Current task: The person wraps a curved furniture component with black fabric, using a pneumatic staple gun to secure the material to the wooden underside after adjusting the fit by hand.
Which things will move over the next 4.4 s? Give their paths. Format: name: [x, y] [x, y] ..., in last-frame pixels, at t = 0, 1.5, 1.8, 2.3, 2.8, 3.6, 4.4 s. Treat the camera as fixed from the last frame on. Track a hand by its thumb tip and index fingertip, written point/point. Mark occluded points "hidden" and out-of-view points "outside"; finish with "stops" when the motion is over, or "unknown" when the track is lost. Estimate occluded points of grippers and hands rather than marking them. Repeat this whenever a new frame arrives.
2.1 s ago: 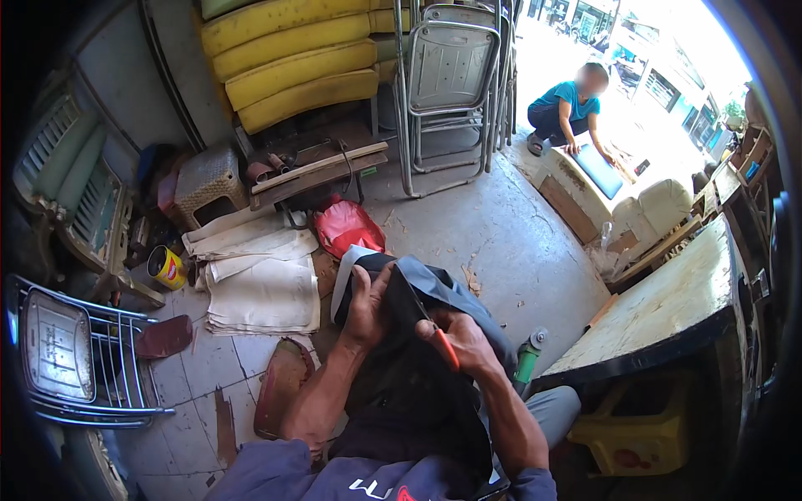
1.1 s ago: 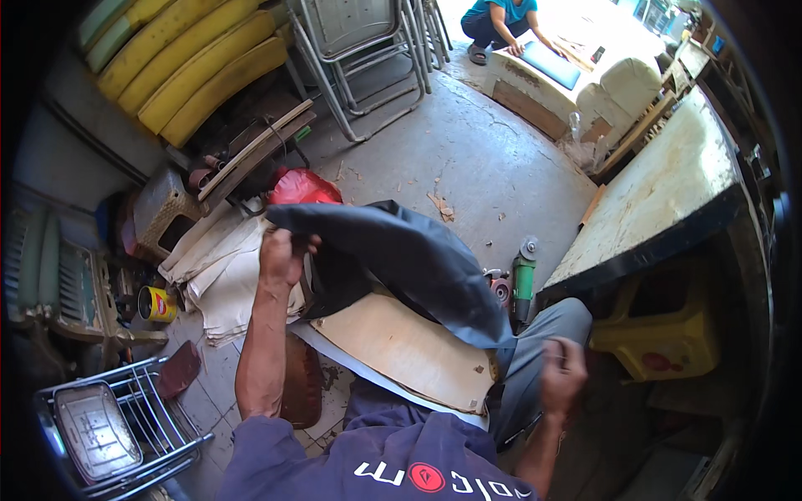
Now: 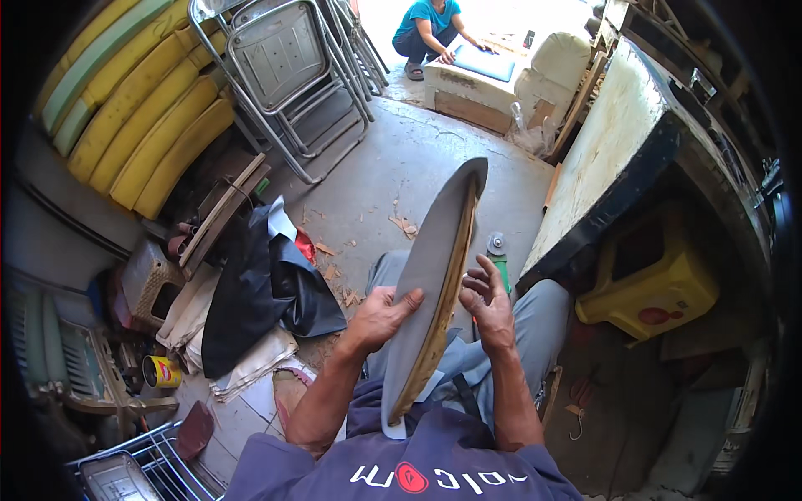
curved wooden panel with black fabric cover: [436, 291] [457, 357] [457, 360] [463, 355] [455, 358] [451, 378] [463, 349]
left hand: [420, 292]/[424, 302] [444, 342]/[440, 339] [445, 336]/[442, 332] [446, 335]/[440, 329] [451, 344]/[450, 334] [436, 358]/[451, 352] [459, 344]/[458, 341]
right hand: [458, 298]/[478, 262] [472, 357]/[475, 345] [469, 347]/[469, 334] [505, 336]/[504, 329] [508, 331]/[510, 325] [509, 373]/[497, 364] [537, 424]/[552, 416]

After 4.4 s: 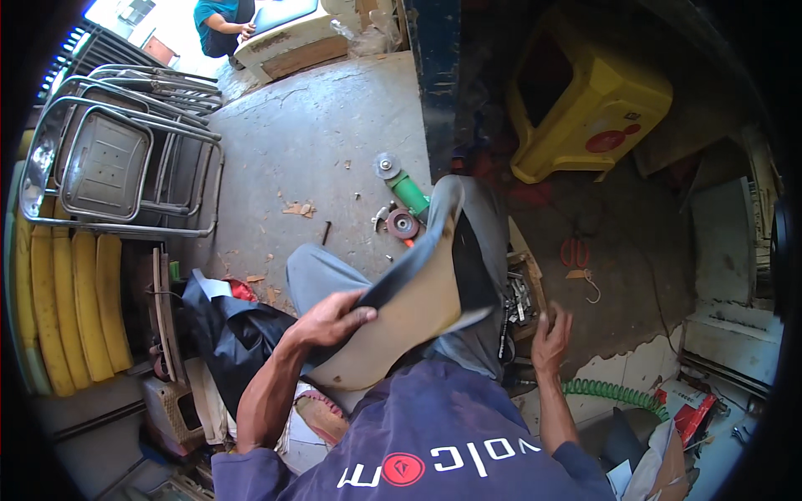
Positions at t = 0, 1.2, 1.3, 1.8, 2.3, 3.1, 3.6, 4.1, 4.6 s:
curved wooden panel with black fabric cover: [399, 307] [420, 279] [421, 280] [421, 277] [420, 280] [386, 267] stops
blue pneumatic staple gun: hidden [581, 342] [582, 333] [417, 330] [484, 313] [615, 343] [590, 338] [607, 340] [575, 337]
left hand: [382, 312]/[387, 302] [393, 303]/[399, 269] [393, 303]/[397, 268] [403, 313]/[393, 262] [390, 289]/[392, 283] [553, 368]/[558, 319] [512, 408]/[499, 395] [535, 406]/[536, 387] [504, 414]/[516, 403]
right hand: [537, 323]/[548, 307] [563, 359]/[561, 364] [563, 359]/[561, 363] [430, 351]/[431, 323] [486, 345]/[497, 345] [589, 363]/[588, 325] [581, 353]/[578, 333] [595, 356]/[593, 331] [587, 327]/[573, 328]

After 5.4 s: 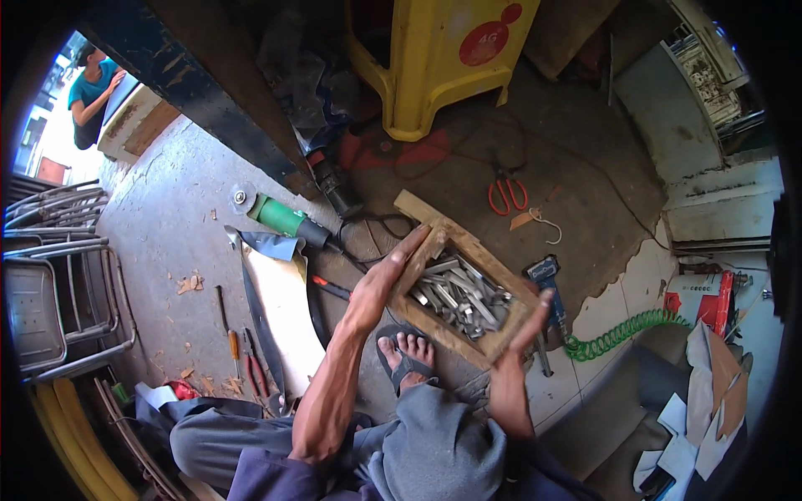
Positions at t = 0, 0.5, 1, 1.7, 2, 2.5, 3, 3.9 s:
blue pneumatic staple gun: [548, 291] [548, 291] [539, 289] [584, 300] [566, 290] [546, 281] stops
pile of metal staple strips: [461, 296] [464, 294] [482, 301] [482, 301] [482, 301] [482, 301] [473, 291] [457, 293]
left hand: [400, 252]/[419, 231] [402, 269]/[413, 251] [430, 309]/[438, 299] [451, 293]/[453, 280] [466, 273]/[465, 266] [425, 265]/[419, 249] [408, 244]/[419, 239] [391, 259]/[402, 249]
right hand: [547, 291]/[513, 273] [531, 268]/[505, 266] [543, 303]/[555, 286] [569, 295]/[567, 288] [549, 291]/[548, 284] [540, 290]/[547, 288] [524, 288]/[508, 272] [521, 277]/[498, 263]

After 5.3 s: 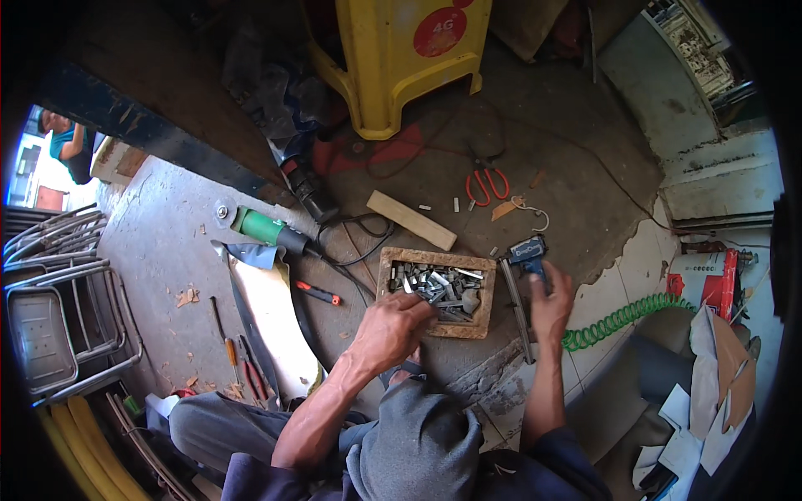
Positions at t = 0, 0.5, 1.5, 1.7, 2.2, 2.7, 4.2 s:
blue pneumatic staple gun: [528, 268] [528, 268] [528, 268] [528, 268] [528, 268] [528, 268] [443, 297]
small wooden box: [436, 293] [436, 293] [447, 233] [424, 261] [496, 276] [601, 204] [606, 197]
pile of metal staple strips: [437, 291] [437, 291] [474, 176] [471, 188] stops
left hand: [430, 323]/[433, 311] [402, 306]/[401, 297] [402, 174]/[408, 183] [357, 221]/[365, 205] [437, 248]/[451, 219] [401, 301]/[401, 292] [442, 375]/[424, 358]
right hand: [533, 277]/[545, 262] [501, 301]/[504, 280] [467, 270]/[463, 261] [440, 308]/[442, 290] [552, 302]/[544, 295] [618, 242]/[612, 241] [485, 228]/[483, 223]

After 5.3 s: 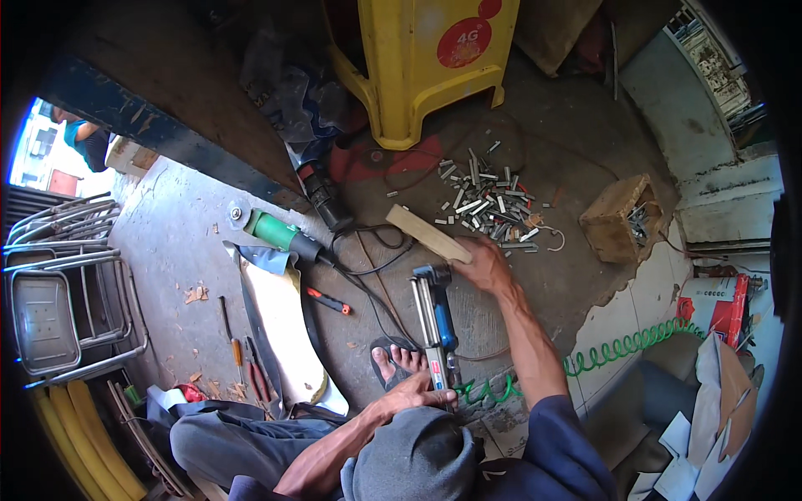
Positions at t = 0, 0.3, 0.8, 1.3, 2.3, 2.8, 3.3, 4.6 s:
blue pneumatic staple gun: [434, 307] [355, 263] [419, 304] [427, 306] [425, 307] [420, 306] [420, 303] [413, 302]
beige power strip: [429, 234] [519, 317] [578, 348] [564, 340] stops
left hand: [455, 396]/[451, 394] [420, 369]/[418, 358] [450, 375]/[440, 375] [448, 388]/[413, 351] [446, 393]/[413, 358] [445, 393]/[413, 359] [446, 393]/[412, 359] [436, 387]/[416, 367]
right hand: [451, 265]/[454, 243] [536, 349]/[540, 328] [579, 373]/[588, 363] [453, 215]/[466, 191] [457, 226]/[459, 221] [495, 225]/[513, 207] [455, 266]/[451, 249] [635, 244]/[628, 244]

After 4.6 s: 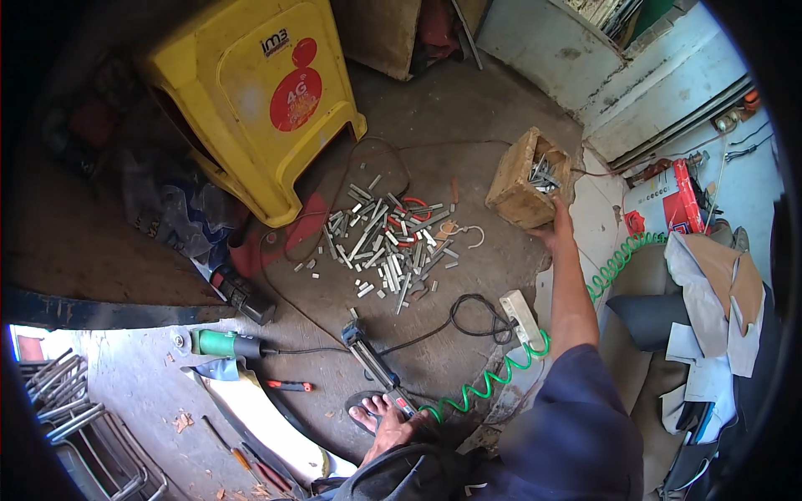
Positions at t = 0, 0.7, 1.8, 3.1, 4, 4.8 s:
blue pneumatic staple gun: [366, 352] [371, 349] [380, 349] [375, 350] [353, 366] [350, 369]
small wooden box: [529, 180] [434, 178] [440, 183] [500, 152] [546, 209] [546, 209]
pile of metal staple strips: [386, 243] [386, 243] [386, 243] [386, 243] [359, 254] [356, 252]
left hand: [424, 416]/[399, 405] [438, 416]/[396, 403] [439, 413]/[409, 402] [439, 412]/[395, 398] [423, 423]/[420, 421] [419, 419]/[407, 410]
right hand: [553, 196]/[547, 199] [430, 234]/[439, 200] [490, 195]/[476, 189] [567, 155]/[557, 147] [406, 281]/[423, 242] [356, 288]/[356, 279]

